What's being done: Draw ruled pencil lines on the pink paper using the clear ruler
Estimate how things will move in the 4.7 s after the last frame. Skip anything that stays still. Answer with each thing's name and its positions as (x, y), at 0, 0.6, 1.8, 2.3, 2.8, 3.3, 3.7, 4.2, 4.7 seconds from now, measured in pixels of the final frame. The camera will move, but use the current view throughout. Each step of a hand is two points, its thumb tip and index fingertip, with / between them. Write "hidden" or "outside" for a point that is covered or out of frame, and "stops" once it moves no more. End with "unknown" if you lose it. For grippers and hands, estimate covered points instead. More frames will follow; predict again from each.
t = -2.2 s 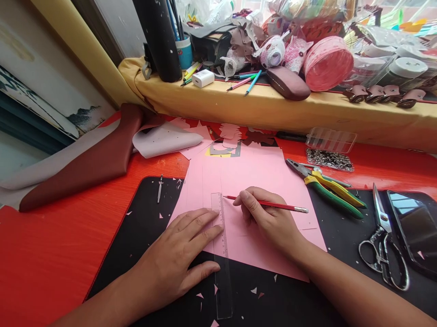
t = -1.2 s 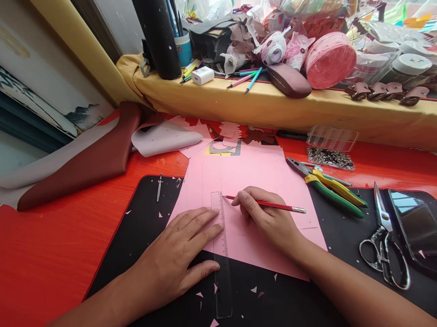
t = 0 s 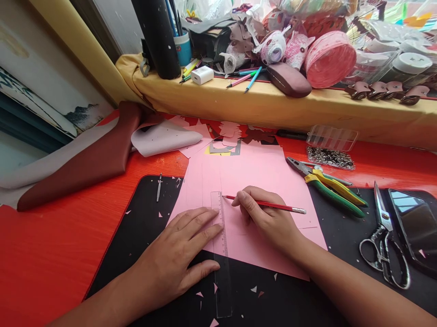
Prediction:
red pencil: (264, 203) (264, 203) (260, 197) (237, 198) stops
clear plastic ruler: (220, 249) (220, 250) (193, 253) stops
left hand: (213, 256)/(224, 228) (212, 256)/(223, 227) (188, 251)/(199, 230) stops
right hand: (236, 189)/(234, 210) (238, 190)/(235, 210) (237, 184)/(234, 203) (212, 183)/(211, 204) (213, 186)/(212, 207) (213, 187)/(212, 208) (212, 187)/(211, 206) stops

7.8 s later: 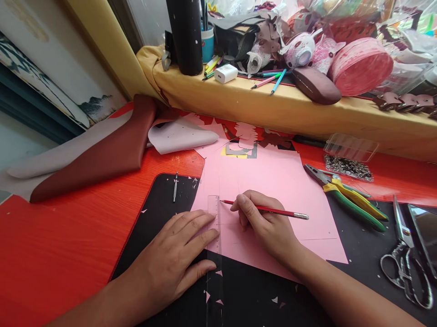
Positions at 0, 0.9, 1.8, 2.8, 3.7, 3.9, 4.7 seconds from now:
red pencil: (264, 209) (264, 210) (263, 209) (275, 201) (316, 207) (315, 207) (319, 206)
clear plastic ruler: (214, 257) (214, 257) (214, 257) (247, 244) (260, 226) (259, 225) (260, 215)
left hand: (210, 254)/(218, 235) (210, 254)/(219, 235) (209, 255)/(219, 236) (232, 267)/(232, 233) (235, 255)/(233, 226) (236, 254)/(233, 226) (237, 250)/(234, 220)
right hand: (236, 194)/(234, 214) (236, 193)/(233, 215) (237, 193)/(234, 215) (256, 183)/(245, 204) (293, 188)/(277, 205) stops

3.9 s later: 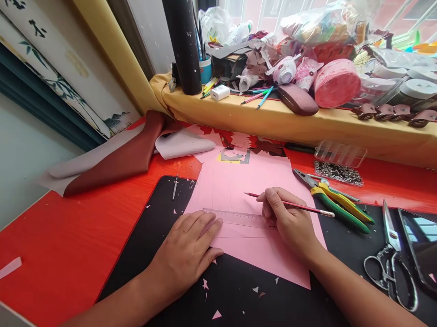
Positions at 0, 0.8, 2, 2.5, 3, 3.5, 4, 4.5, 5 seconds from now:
red pencil: (288, 203) (291, 202) (289, 203) (287, 205) (285, 205) (270, 215) (270, 215) (270, 215) (281, 212)
left hand: (220, 244)/(222, 221) (222, 241)/(223, 216) (220, 235)/(224, 216) stops
right hand: (266, 188)/(258, 205) (266, 186)/(259, 203) (264, 187)/(257, 204) (262, 189)/(256, 206) (260, 191)/(255, 207) (247, 205)/(242, 215) (247, 206)/(242, 217) (247, 206)/(242, 217) (256, 197)/(248, 209)

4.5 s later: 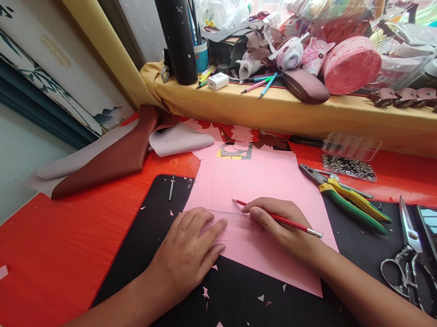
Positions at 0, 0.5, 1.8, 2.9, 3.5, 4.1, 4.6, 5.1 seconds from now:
red pencil: (277, 217) (290, 214) (289, 212) stops
clear plastic ruler: (244, 221) (245, 221) (246, 208) stops
left hand: (218, 240)/(226, 221) (218, 238)/(223, 219) (221, 241)/(222, 215) stops
right hand: (250, 207)/(245, 219) (261, 198)/(252, 210) stops

